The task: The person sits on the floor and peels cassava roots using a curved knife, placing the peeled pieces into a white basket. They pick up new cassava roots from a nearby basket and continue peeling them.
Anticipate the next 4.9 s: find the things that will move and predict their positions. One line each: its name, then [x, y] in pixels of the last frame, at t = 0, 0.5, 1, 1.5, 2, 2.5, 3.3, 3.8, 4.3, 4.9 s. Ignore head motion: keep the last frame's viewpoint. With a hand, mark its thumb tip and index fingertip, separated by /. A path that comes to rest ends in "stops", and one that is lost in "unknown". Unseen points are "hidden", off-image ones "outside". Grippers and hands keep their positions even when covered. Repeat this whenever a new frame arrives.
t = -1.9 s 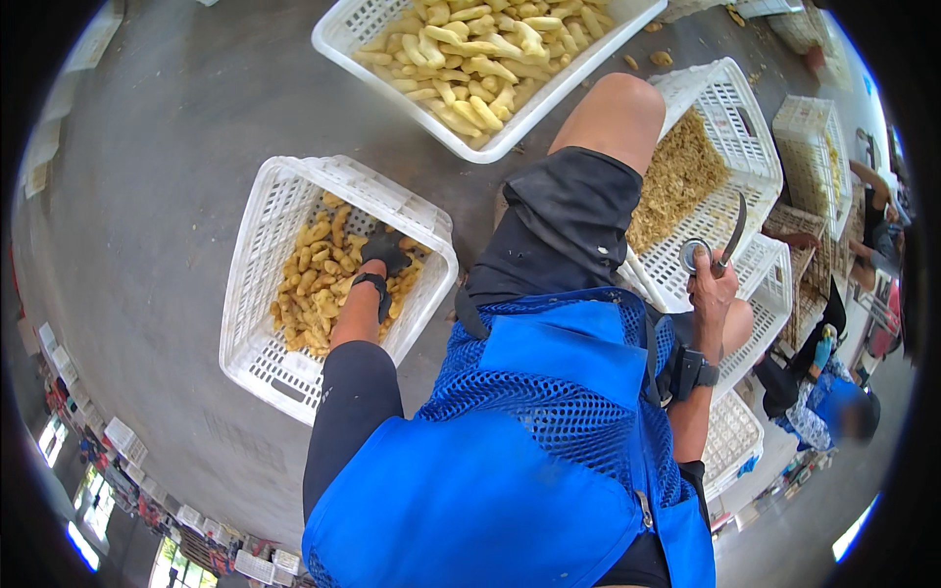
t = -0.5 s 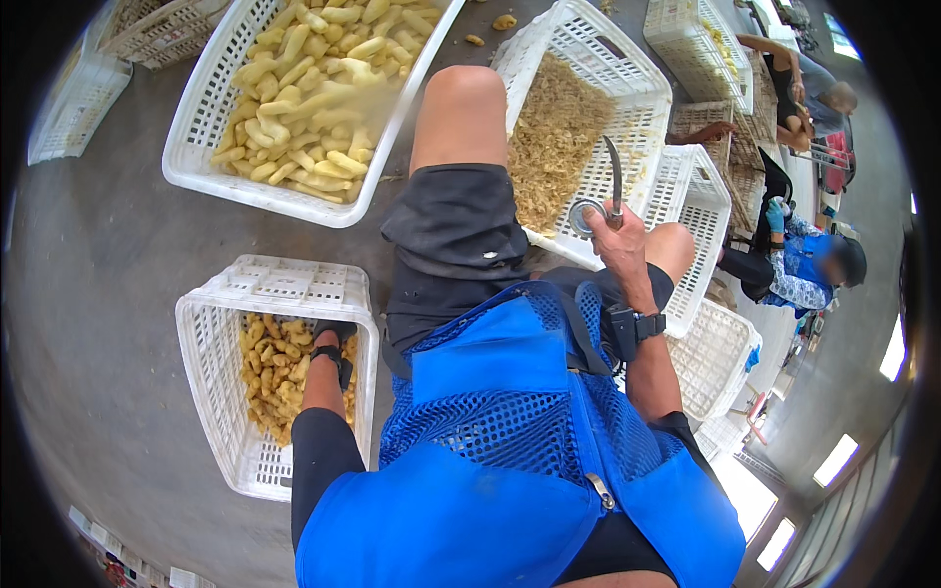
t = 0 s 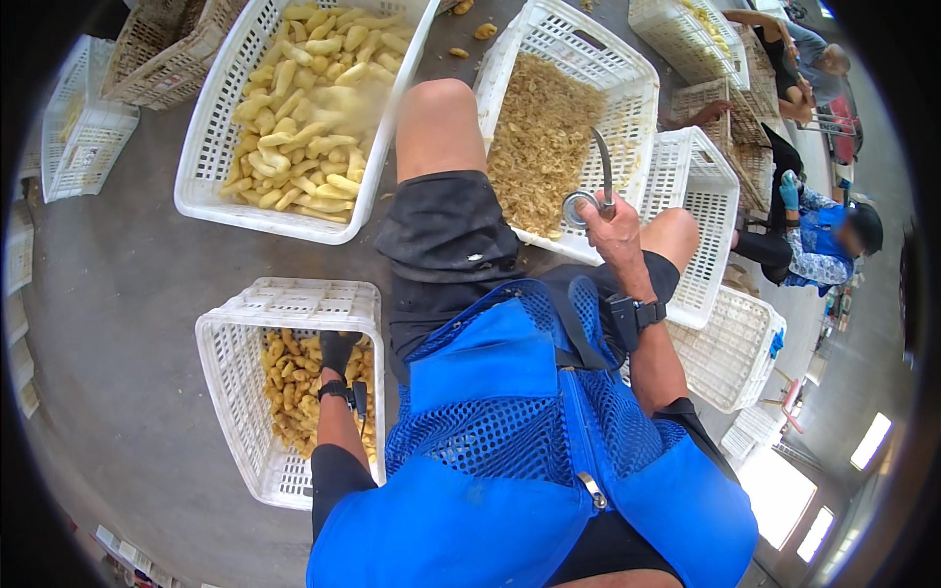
curved knife: [607, 185] [610, 177] [638, 192] [685, 229] [680, 226] [664, 216] [602, 221] [687, 196] [671, 183] [608, 200]
round metal scraper with blue tape: [579, 209] [579, 199] [607, 204] [651, 229] [643, 231] [625, 234] [580, 262] [646, 212] [636, 199] [582, 240]
long yellow root piece: hidden [301, 383] [479, 215] [537, 184] [552, 200] [561, 216] [557, 234] [554, 250] [556, 257] [556, 260]
knobby yellow root piece: hidden [317, 364] [547, 214] [601, 203] stops
left hand: [353, 330]/[345, 322] [299, 374]/[297, 352] [510, 215]/[500, 201] [559, 190]/[547, 149] [564, 172]/[564, 167] [569, 187]/[579, 186] [572, 251]/[581, 214] [579, 251]/[575, 236] stops
right hand: [580, 203]/[587, 210] [579, 192]/[581, 197] [610, 202]/[608, 206] [658, 224]/[649, 232] [652, 224]/[646, 232] [634, 229]/[622, 229] [583, 266]/[577, 253] [642, 214]/[637, 208] [630, 203]/[626, 204] [590, 239]/[587, 232]

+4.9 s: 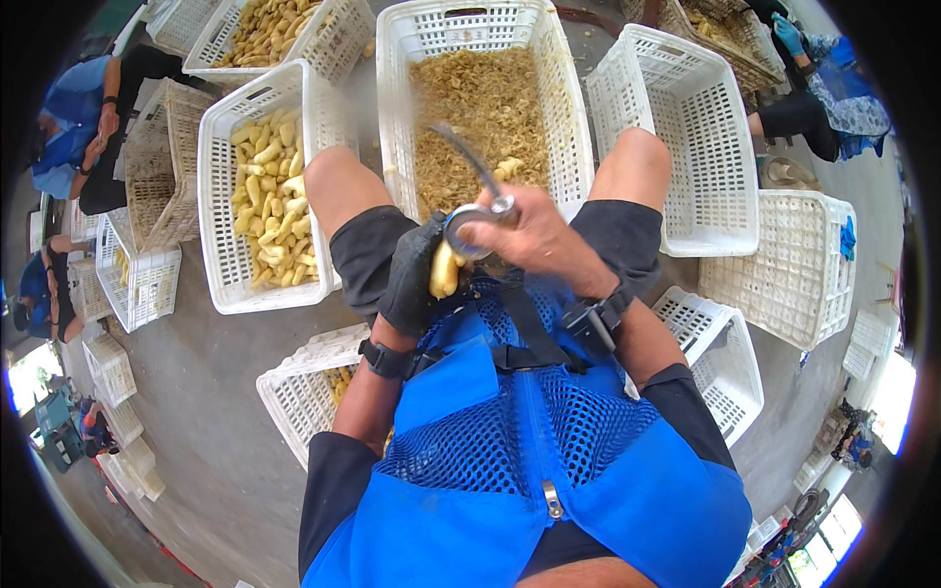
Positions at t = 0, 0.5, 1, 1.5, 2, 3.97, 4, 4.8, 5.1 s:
curved knife: [484, 176] [479, 175] [525, 125] [583, 123] [577, 125] [462, 182] [473, 174] [477, 247] [466, 192]
round metal scraper with blue tape: [470, 231] [468, 227] [503, 169] [532, 161] [524, 170] [447, 236] [455, 229] [445, 245] [446, 250]
long yellow root piece: [445, 263] [449, 267] [449, 270] [435, 273] [433, 270] [424, 258] stops
left hand: [461, 241]/[467, 235] [439, 223]/[458, 244] [433, 239]/[457, 246] [452, 264]/[456, 245] [453, 272]/[455, 240] [432, 243]/[431, 232] [430, 242]/[430, 233] [457, 257]/[441, 222] [458, 257]/[431, 214]
right hand: [473, 227]/[482, 218] [472, 213]/[483, 209] [498, 172]/[506, 173] [518, 168]/[524, 170] [507, 179]/[510, 177] [447, 225]/[460, 224] [453, 217]/[466, 217] [455, 252]/[454, 240] [445, 246]/[454, 241]

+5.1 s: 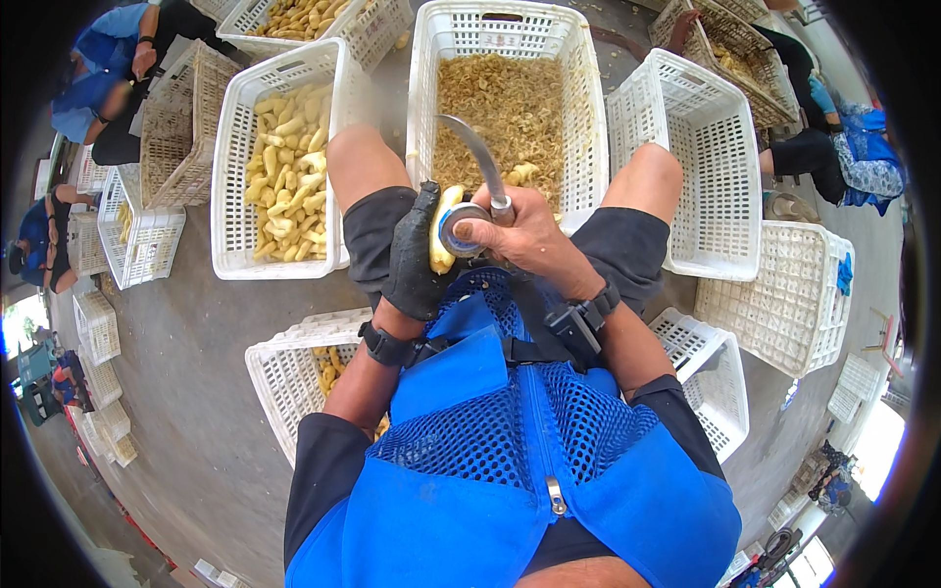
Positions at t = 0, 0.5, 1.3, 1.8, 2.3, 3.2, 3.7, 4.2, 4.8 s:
curved knife: [491, 176] [561, 168] [554, 166] [472, 196] [602, 125] [557, 144] [563, 122] [517, 156] [554, 133]
round metal scraper with blue tape: [465, 229] [500, 204] [503, 210] [471, 234] [564, 162] [528, 164] [523, 160] [489, 206] [516, 178]
long yellow root piece: [441, 229] [439, 233] [445, 241] [448, 258] [444, 259] [453, 250] [447, 244] stops
left hand: [474, 239]/[456, 193] [458, 235]/[460, 199] [471, 243]/[470, 206] [475, 264]/[475, 228] [467, 262]/[483, 233] [467, 252]/[470, 220] [464, 253]/[465, 222] [469, 254]/[454, 207] [468, 260]/[458, 214]
right hand: [465, 225]/[473, 222] [491, 215]/[497, 203] [495, 214]/[502, 209] [468, 236]/[478, 228] [546, 167]/[553, 170] [513, 168]/[521, 169] [506, 166]/[514, 167] [484, 202]/[495, 199] [509, 179]/[515, 178]

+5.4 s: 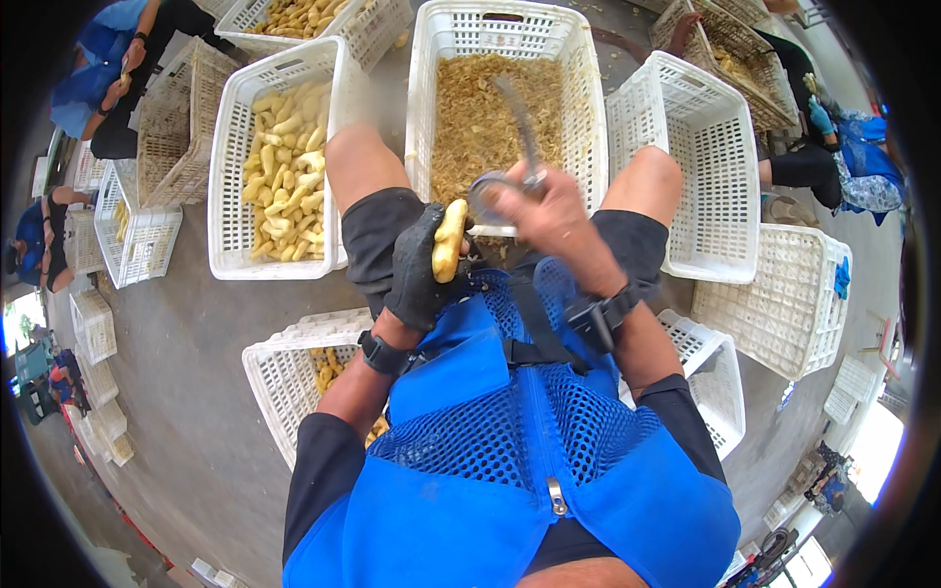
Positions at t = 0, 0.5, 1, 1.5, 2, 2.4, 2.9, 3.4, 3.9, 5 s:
curved knife: [529, 150] [477, 189] [493, 180] [574, 106] [541, 112] [483, 204] [461, 215] [488, 230] [517, 164] [506, 166]
round metal scraper with blue tape: [494, 198] [462, 243] [475, 235] [533, 147] [514, 144] [467, 238] [462, 259] [469, 256] [482, 221] [484, 219]
left hand: [461, 250]/[460, 219] [463, 253]/[456, 223] [462, 252]/[453, 216] [453, 244]/[467, 225] [439, 234]/[463, 230] [467, 269]/[456, 233] [469, 260]/[459, 222] [471, 268]/[467, 229] [468, 243]/[461, 212] [470, 258]/[471, 228]
right hand: [491, 197]/[499, 199] [463, 232]/[471, 224] [470, 236]/[480, 225] [520, 152]/[529, 152] [503, 156]/[512, 154] [466, 228]/[476, 222] [464, 254]/[472, 244] [469, 253]/[477, 241] [476, 222]/[486, 215] [481, 217]/[487, 210]

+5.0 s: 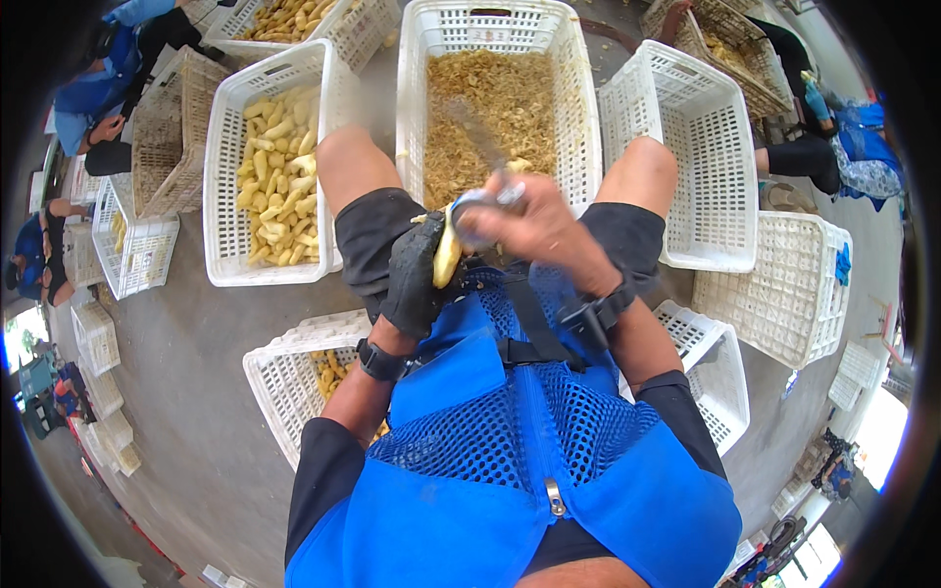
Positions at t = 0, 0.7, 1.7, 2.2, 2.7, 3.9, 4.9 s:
curved knife: [497, 163] [505, 132] [446, 236] [506, 170] [551, 109] [482, 172] [541, 137]
round metal scraper with blue tape: [476, 218] [500, 162] [453, 274] [483, 224] [520, 152] [470, 225] [506, 182]
long yellow root piece: [447, 250] [454, 256] [447, 242] [443, 250] [441, 253] [455, 267] [446, 259]
left hand: [464, 257]/[464, 227] [449, 235]/[465, 240] [467, 268]/[462, 239] [467, 274]/[449, 230] [467, 264]/[464, 234] [459, 249]/[475, 252] [460, 267]/[459, 237]
right hand: [473, 215]/[480, 208] [490, 164]/[501, 164] [451, 272]/[459, 257] [478, 225]/[486, 218] [511, 154]/[519, 155] [471, 210]/[483, 208] [501, 182]/[511, 182]

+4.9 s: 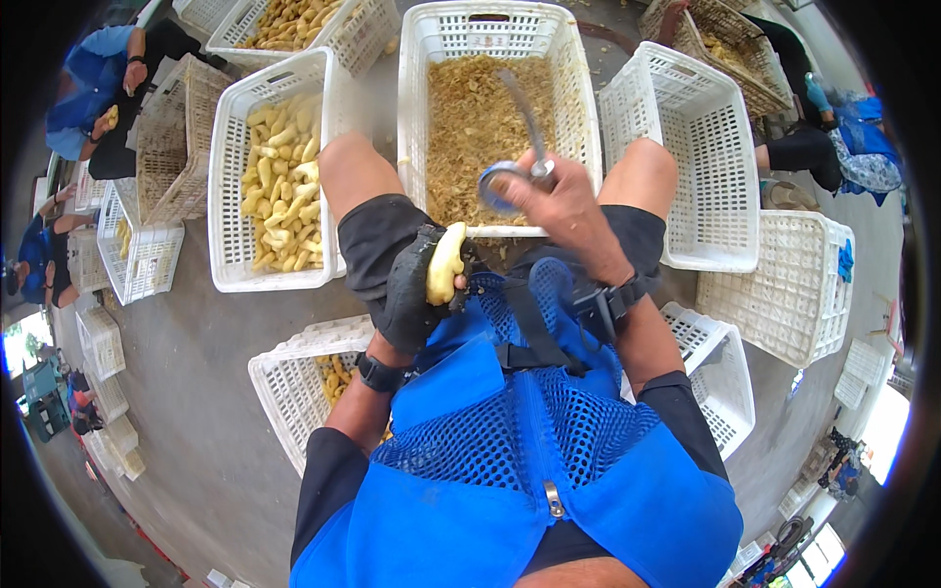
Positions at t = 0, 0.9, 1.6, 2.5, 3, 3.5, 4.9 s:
curved knife: [537, 141] [560, 133] [560, 151] [483, 257] [544, 161] [552, 176] [547, 188]
round metal scraper with blue tape: [503, 187] [527, 178] [523, 197] [487, 235] [529, 199] [516, 243] [504, 224]
long yellow root piece: [445, 263] [456, 260] [460, 259] [456, 268] [459, 262] [482, 236] [524, 314]
left hand: [460, 271]/[459, 241] [469, 273]/[476, 258] [477, 278]/[478, 253] [437, 254]/[472, 267] [456, 287]/[482, 264] [497, 265]/[499, 218] [494, 280]/[492, 285]
right hand: [498, 187]/[508, 186] [518, 174]/[528, 180] [518, 196]/[533, 196] [499, 234]/[514, 224] [522, 192]/[536, 195] [519, 210]/[519, 223] [512, 207]/[521, 222]

